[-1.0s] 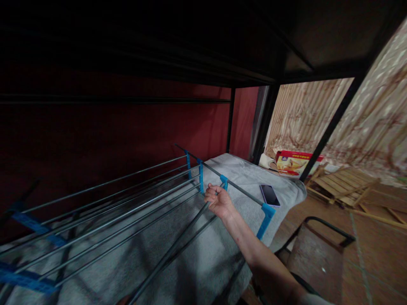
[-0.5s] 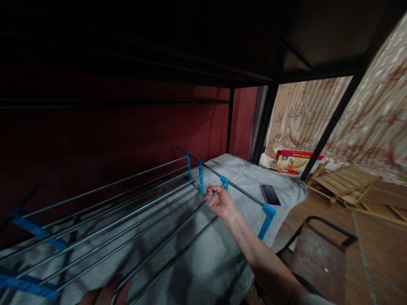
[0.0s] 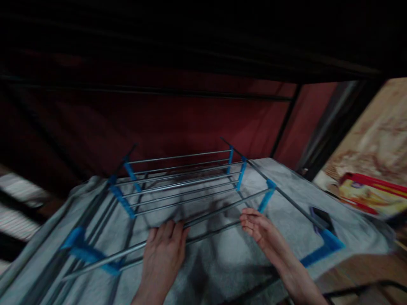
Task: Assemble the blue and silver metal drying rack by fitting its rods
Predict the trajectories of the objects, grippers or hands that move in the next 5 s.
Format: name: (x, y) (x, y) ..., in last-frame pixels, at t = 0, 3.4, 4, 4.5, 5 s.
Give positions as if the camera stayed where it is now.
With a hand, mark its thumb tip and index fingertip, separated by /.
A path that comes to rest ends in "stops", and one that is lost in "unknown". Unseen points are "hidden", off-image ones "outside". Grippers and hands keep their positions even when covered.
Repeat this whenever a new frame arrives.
silver metal rod: (177, 228) (208, 211) (212, 209) stops
blue and silver drying rack: (191, 208) (194, 211) (200, 210) stops
left hand: (183, 232)/(182, 229) (81, 236)/(78, 239) (95, 234)/(101, 233) (95, 232)/(100, 234) (96, 231)/(100, 233)
right hand: (248, 220)/(244, 213) (95, 254)/(89, 260) (103, 251)/(100, 257) (104, 251)/(105, 257) (104, 250)/(107, 258)

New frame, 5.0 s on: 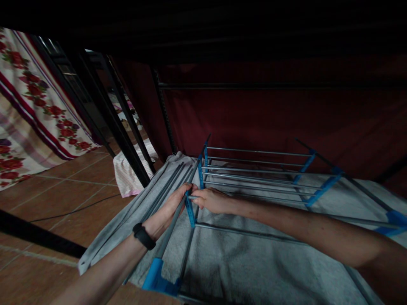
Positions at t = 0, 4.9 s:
silver metal rod: (286, 212) (275, 199)
blue and silver drying rack: (268, 207) (255, 194)
left hand: (194, 186)/(193, 189) (211, 162)/(208, 159)
right hand: (194, 201)/(195, 207) (231, 168)/(231, 166)

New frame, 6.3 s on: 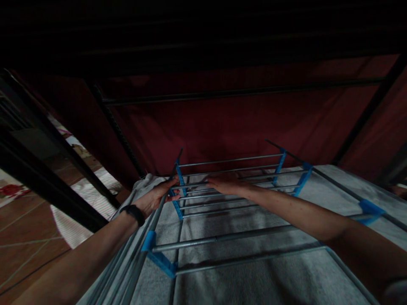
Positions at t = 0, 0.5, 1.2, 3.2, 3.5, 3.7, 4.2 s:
blue and silver drying rack: (248, 214) (238, 213) (239, 210) (239, 216) stops
right hand: (206, 186)/(207, 186) (205, 187)/(208, 185) (203, 187)/(205, 186) (274, 265)/(267, 264) (273, 264)/(264, 263) (272, 262)/(263, 259) (288, 272)/(278, 268)

